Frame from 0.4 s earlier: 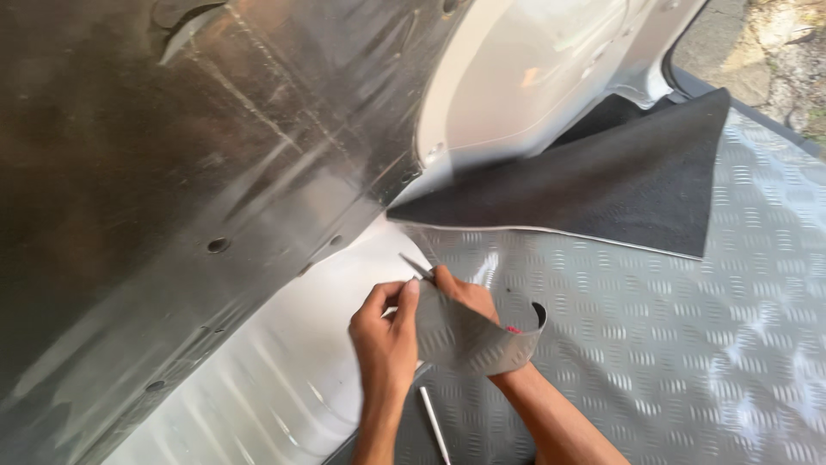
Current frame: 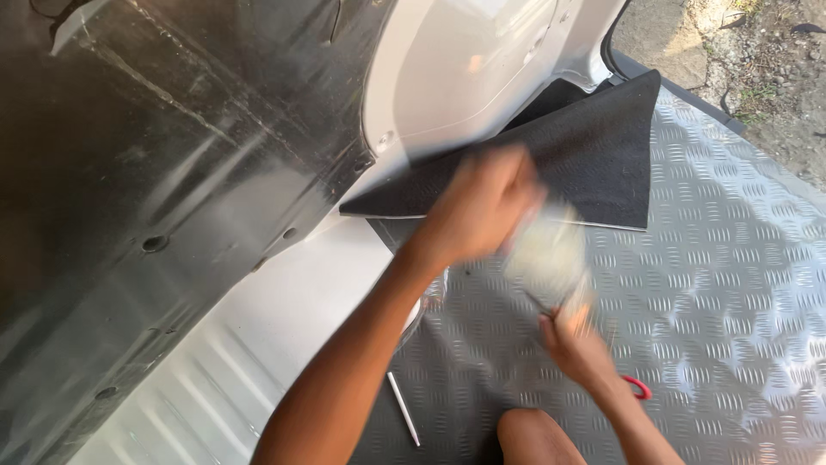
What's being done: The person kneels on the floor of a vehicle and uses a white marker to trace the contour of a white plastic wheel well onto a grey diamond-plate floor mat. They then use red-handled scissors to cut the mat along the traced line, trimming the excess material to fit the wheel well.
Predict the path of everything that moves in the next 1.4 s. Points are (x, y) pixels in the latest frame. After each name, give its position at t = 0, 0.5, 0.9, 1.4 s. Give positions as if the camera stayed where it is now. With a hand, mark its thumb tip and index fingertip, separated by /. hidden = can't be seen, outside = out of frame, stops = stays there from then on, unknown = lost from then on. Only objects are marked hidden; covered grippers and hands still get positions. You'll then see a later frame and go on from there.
red-handled scissors: (583, 344) (654, 338) (657, 358) (657, 358)
curled grey mat offcut: (549, 256) (637, 184) stops
left hand: (534, 172)/(516, 186) (503, 298)/(469, 262) (488, 277)/(441, 244) (420, 243)/(412, 225)
right hand: (546, 320)/(551, 315) (636, 321)/(648, 311) (561, 326)/(566, 298) (440, 282)/(427, 250)

